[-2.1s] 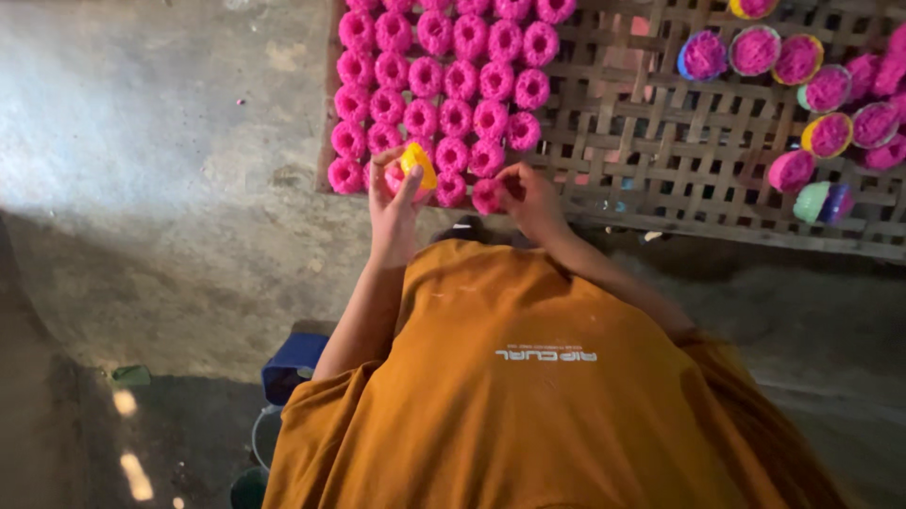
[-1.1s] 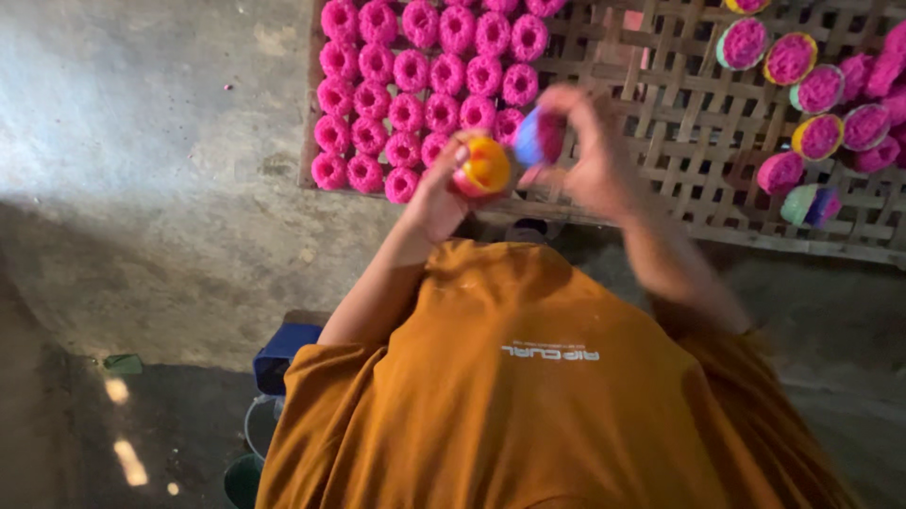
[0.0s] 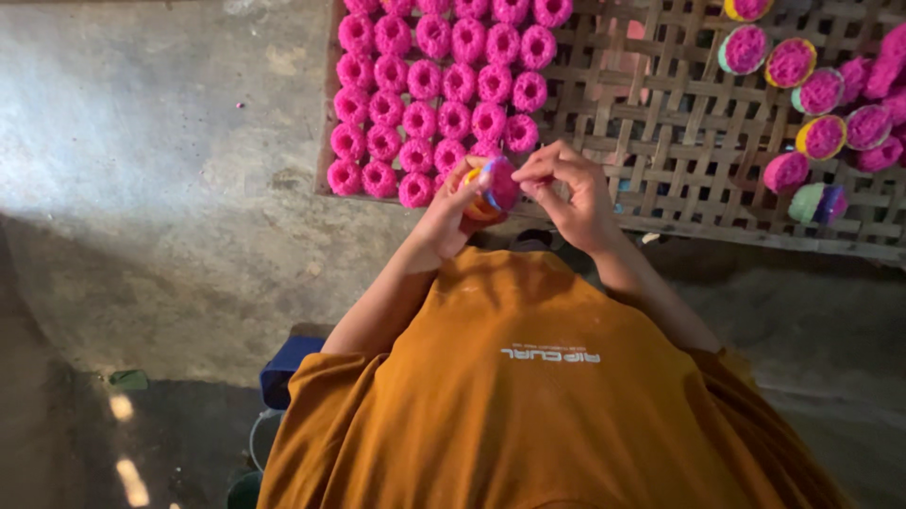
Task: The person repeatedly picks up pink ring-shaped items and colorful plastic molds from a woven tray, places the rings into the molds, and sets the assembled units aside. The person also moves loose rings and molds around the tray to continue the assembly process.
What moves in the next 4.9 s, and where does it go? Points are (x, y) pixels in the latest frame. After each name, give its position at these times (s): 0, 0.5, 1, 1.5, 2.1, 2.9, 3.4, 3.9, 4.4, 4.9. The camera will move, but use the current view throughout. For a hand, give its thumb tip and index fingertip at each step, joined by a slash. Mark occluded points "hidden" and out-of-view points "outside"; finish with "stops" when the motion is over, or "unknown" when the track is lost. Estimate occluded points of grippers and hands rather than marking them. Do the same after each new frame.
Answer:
yellow and orange mold stack: (477, 195) (488, 190) (469, 187) (475, 188) (481, 191) (478, 199) (472, 210) (501, 216) (461, 223) (443, 213)
blue plastic mold: (495, 185) (530, 193) (652, 145) (652, 134) (758, 113) stops
pink ring: (503, 184) (531, 192) (646, 140) (649, 109) stops
light green plastic mold: (743, 49) (743, 49) (743, 49) (743, 49) (743, 49) (596, 166) (668, 184) (554, 223) (496, 215) (463, 196)
pink ring: (745, 48) (745, 48) (745, 48) (745, 48) (745, 48) (745, 48) (745, 48) (745, 48) (581, 155) (507, 180)
left hand: (484, 177)/(491, 170) (504, 194)/(513, 169) (484, 175)/(479, 158) (487, 186)/(479, 167) (493, 183)/(490, 170) (483, 187)/(481, 173) (485, 188)/(483, 172) (488, 215)/(518, 205) (465, 212)/(483, 193) (437, 196)/(449, 172)
right hand: (520, 191)/(511, 182) (547, 196)/(536, 189) (604, 157)/(634, 142) (615, 151)/(642, 146) (706, 51)/(713, 51) (566, 193)/(584, 163) (611, 186)/(652, 170) (533, 238)/(533, 221) (570, 162)/(589, 149) (514, 171)/(519, 159)

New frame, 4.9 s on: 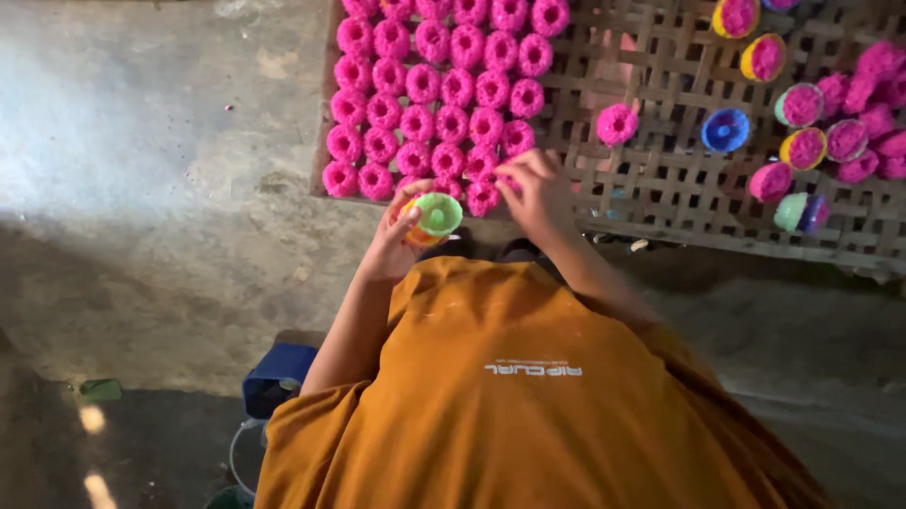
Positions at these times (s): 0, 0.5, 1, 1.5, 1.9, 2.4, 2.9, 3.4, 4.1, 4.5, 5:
yellow and orange mold stack: (422, 226) (408, 222) (426, 226) (429, 225) (426, 224) (488, 200) (608, 156) hidden hidden hidden hidden
pink ring: (617, 124) (617, 124) (596, 139) (499, 212) (498, 220) (477, 249) (457, 276) (457, 276) hidden hidden hidden
light green plastic mold: (437, 215) (422, 206) (446, 218) (451, 217) (446, 217) (506, 203) (619, 152) hidden hidden hidden hidden
yellow plastic mold: (735, 16) (735, 16) (735, 16) (735, 16) (735, 16) (735, 16) (735, 16) (735, 16) (564, 80) (616, 42) (647, 43)
blue plastic mold: outside outside outside outside outside outside outside outside outside (667, 22) (687, 28)
pink ring: hidden hidden hidden hidden hidden hidden hidden hidden hidden (648, 23) (620, 73)
pink ring: (738, 14) (738, 14) (738, 14) (738, 14) (738, 14) (738, 14) (738, 14) (738, 14) (566, 75) (581, 66) (604, 53)
left hand: (416, 210)/(428, 185) (399, 205)/(410, 181) (426, 214)/(438, 188) (431, 214)/(439, 187) (427, 212)/(439, 186) (490, 192)/(489, 157) (592, 139)/(590, 132) (588, 108)/(572, 58) (535, 100)/(521, 53) (570, 80)/(565, 28) (546, 71)/(549, 33)
right hand: (493, 184)/(498, 172) (484, 191)/(461, 177) (605, 144)/(626, 126) (505, 209)/(515, 200) (500, 193)/(513, 175) (498, 237)/(501, 172) (615, 172)/(625, 135) unknown

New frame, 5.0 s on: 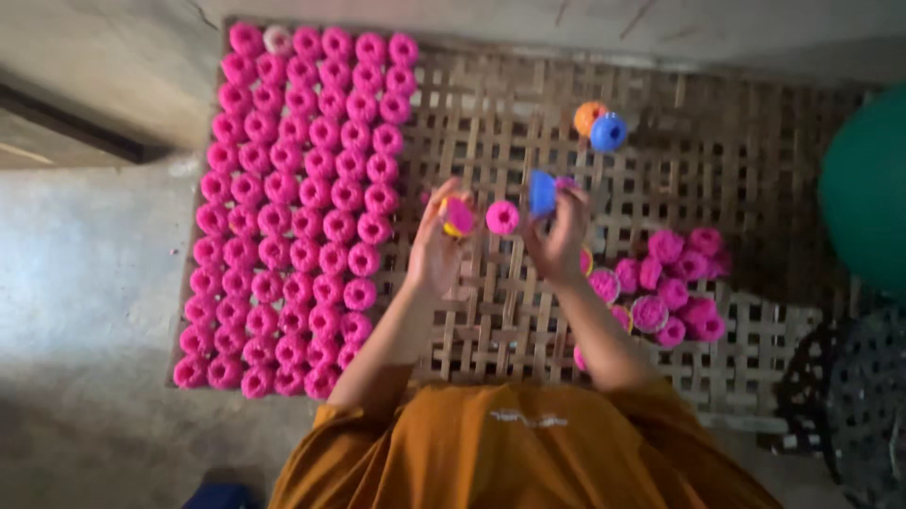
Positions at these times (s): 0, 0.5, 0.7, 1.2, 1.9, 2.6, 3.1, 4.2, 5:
yellow plastic mold: (454, 216) (498, 232) (488, 265) (517, 266) (496, 251) (518, 241) (508, 228) outside hidden
blue plastic mold: (542, 194) (532, 168) (532, 168) (532, 168) (532, 168) (532, 168) (532, 168) hidden hidden
blue plastic mold: (565, 187) (565, 187) (565, 187) (565, 187) (565, 187) (568, 200) (589, 209) outside hidden
orange plastic mold: (589, 119) (589, 119) (589, 119) (589, 119) (589, 119) (589, 119) (589, 119) hidden (546, 166)
blue plastic mold: (607, 133) (607, 133) (607, 133) (607, 133) (607, 133) (607, 133) (607, 133) (607, 133) (658, 180)
pink ring: (460, 215) (492, 235) (495, 248) (500, 271) (471, 272) (445, 272) stops
left hand: (447, 220)/(451, 193) (446, 210)/(475, 187) (395, 207)/(418, 178) (426, 223)/(435, 209) (471, 235)/(491, 230) (480, 233)/(491, 210) (460, 212)/(473, 197) (594, 132)/(619, 93) (531, 189)/(536, 145)
right hand: (527, 219)/(545, 196) (501, 266)/(502, 236) (476, 291)/(487, 261) (496, 278)/(508, 253) (563, 198)/(559, 198) (548, 230)/(558, 212) (559, 222)/(576, 208) outside (612, 200)/(634, 195)

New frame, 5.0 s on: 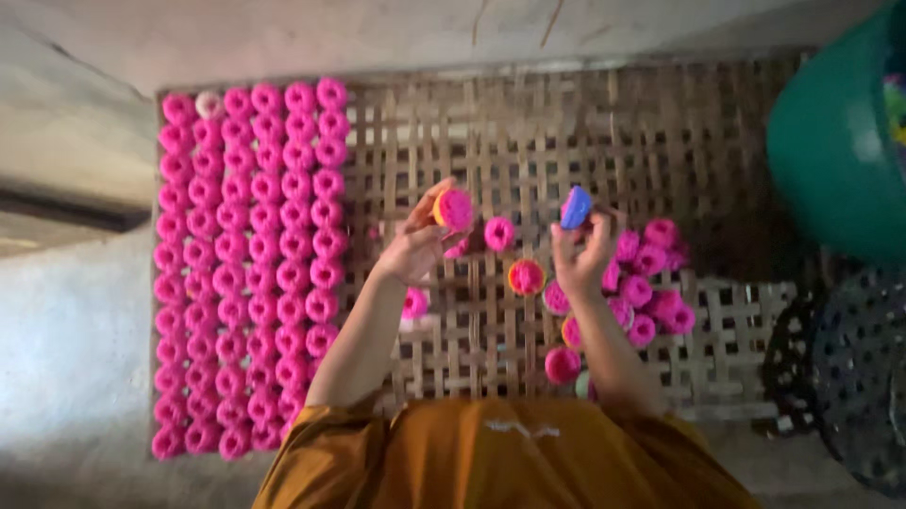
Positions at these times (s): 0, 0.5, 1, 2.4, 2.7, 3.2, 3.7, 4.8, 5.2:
yellow plastic mold: (525, 277) (525, 277) (525, 277) (525, 269) (479, 285) (526, 274) hidden hidden hidden
orange plastic mold: (450, 209) (465, 246) (525, 260) hidden hidden hidden hidden hidden hidden
blue plastic mold: (575, 208) (775, 155) (670, 123) hidden hidden hidden hidden hidden hidden
yellow plastic mold: (572, 332) (572, 332) (572, 332) (572, 332) (572, 332) (572, 332) (572, 332) (575, 323) (532, 319)
pink ring: (456, 209) (474, 237) (530, 248) (530, 213) stops
pink ring: (525, 277) (525, 277) (525, 277) (527, 268) (509, 275) (488, 282) stops
left hand: (446, 231)/(450, 184) (447, 240)/(466, 215) (503, 245)/(530, 225) (531, 307)/(524, 246) (459, 294)/(416, 226) (482, 300)/(465, 277) (564, 318)/(584, 270) (574, 316)/(572, 311) (537, 337)/(527, 314)
right hand: (545, 226)/(567, 218) (727, 195)/(752, 197) (540, 278)/(531, 254) (612, 258)/(609, 247) (486, 303)/(508, 280) (525, 296)/(544, 279) (730, 232)/(730, 223) (729, 224)/(731, 226) (611, 311)/(616, 303)

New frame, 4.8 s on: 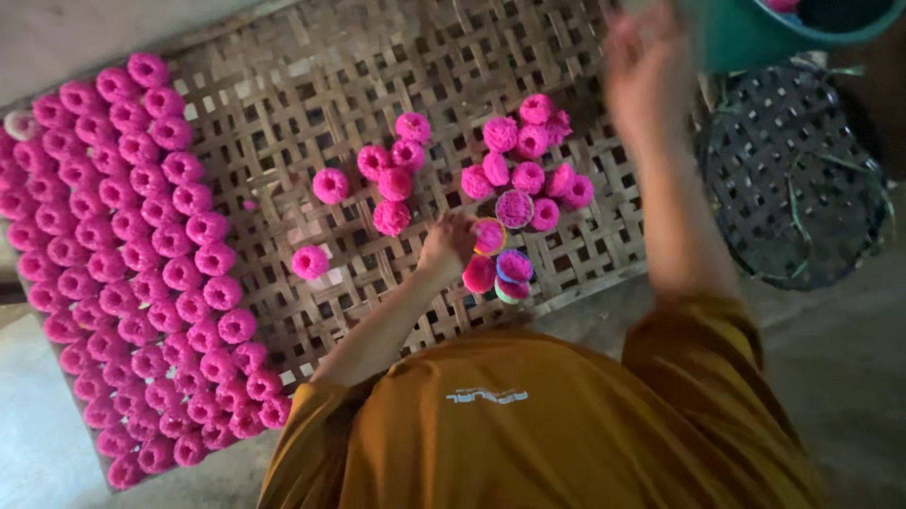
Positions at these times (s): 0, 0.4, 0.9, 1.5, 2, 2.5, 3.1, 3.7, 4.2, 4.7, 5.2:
yellow plastic mold: (487, 236) (432, 249) (383, 284) (324, 287) (313, 271) (339, 269) hidden hidden hidden hidden hidden
pale green plastic mold: (514, 209) (503, 222) (434, 232) (422, 224) (436, 195) (456, 210) hidden hidden hidden hidden hidden
reddish pink plastic mold: (478, 274) (478, 274) (478, 274) (478, 274) (478, 274) (478, 274) (466, 286) (418, 242) (408, 266) (402, 280) (383, 284)
mint green plastic mold: (507, 291) (507, 291) (507, 291) (507, 291) (507, 291) (507, 291) (507, 291) (479, 271) (456, 236) (415, 261) (393, 269)
blue plastic mold: (514, 267) (514, 267) (514, 267) (514, 267) (514, 267) (514, 267) (514, 267) (489, 258) (469, 225) (424, 243) (449, 233)
pink ring: (487, 236) hidden hidden hidden (345, 280) stops
left hand: (479, 230)/(477, 226) (438, 266)/(422, 247) (390, 301)/(377, 292) (345, 301)/(321, 296) (339, 286)/(308, 272) (370, 274)/(332, 252) (460, 276)/(450, 263) (433, 264)/(418, 245) (419, 285)/(426, 271) (384, 251)/(398, 240) (379, 269)/(380, 250)
right hand: (568, 81)/(571, 82) (506, 212)/(508, 203) (431, 247)/(437, 217) (420, 246)/(411, 217) (425, 233)/(431, 200) (434, 242)/(455, 204) (615, 142)/(607, 136) (514, 244)/(517, 245) (501, 229)/(494, 223) (462, 233)/(453, 227) (496, 231)/(504, 223)

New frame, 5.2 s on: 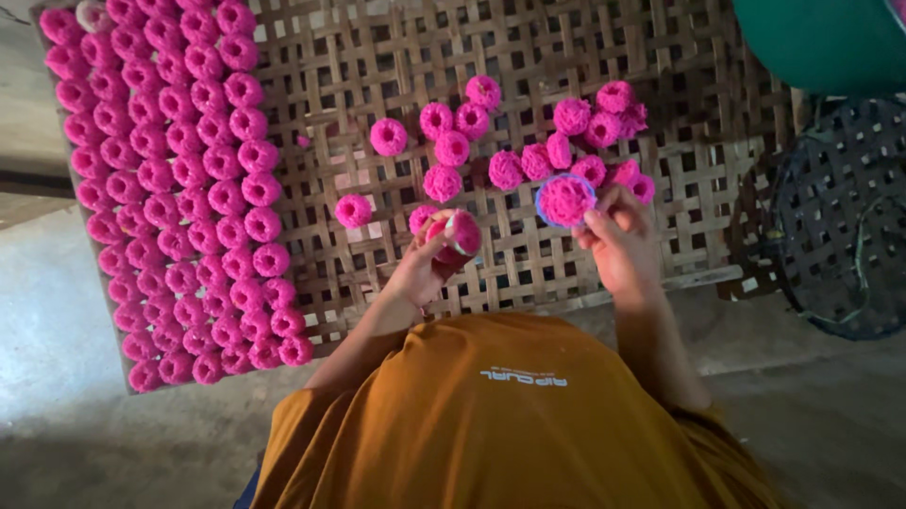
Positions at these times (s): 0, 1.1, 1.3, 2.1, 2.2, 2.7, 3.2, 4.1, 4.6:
reddish pink plastic mold: (446, 246) (446, 225) (447, 220) (447, 226) (451, 230) (452, 224) (452, 226) (454, 223) (459, 233)
mint green plastic mold: (460, 233) (471, 222) (465, 219) (469, 221) (474, 225) (475, 221) (473, 224) (477, 223) (477, 232)
left hand: (447, 230)/(448, 212) (454, 219)/(465, 193) (461, 220)/(471, 197) (471, 229)/(469, 211) (476, 230)/(473, 212) (482, 231)/(475, 207) (477, 229)/(475, 213) (474, 239)/(474, 206) (471, 236)/(483, 216)
right hand: (583, 215)/(593, 208) (629, 114)/(637, 91) (481, 245)/(478, 226) (489, 244)/(491, 227) (486, 248)/(488, 235) (488, 242)/(494, 215) (491, 246)/(490, 229) (488, 247)/(504, 203) (492, 256)/(498, 216)

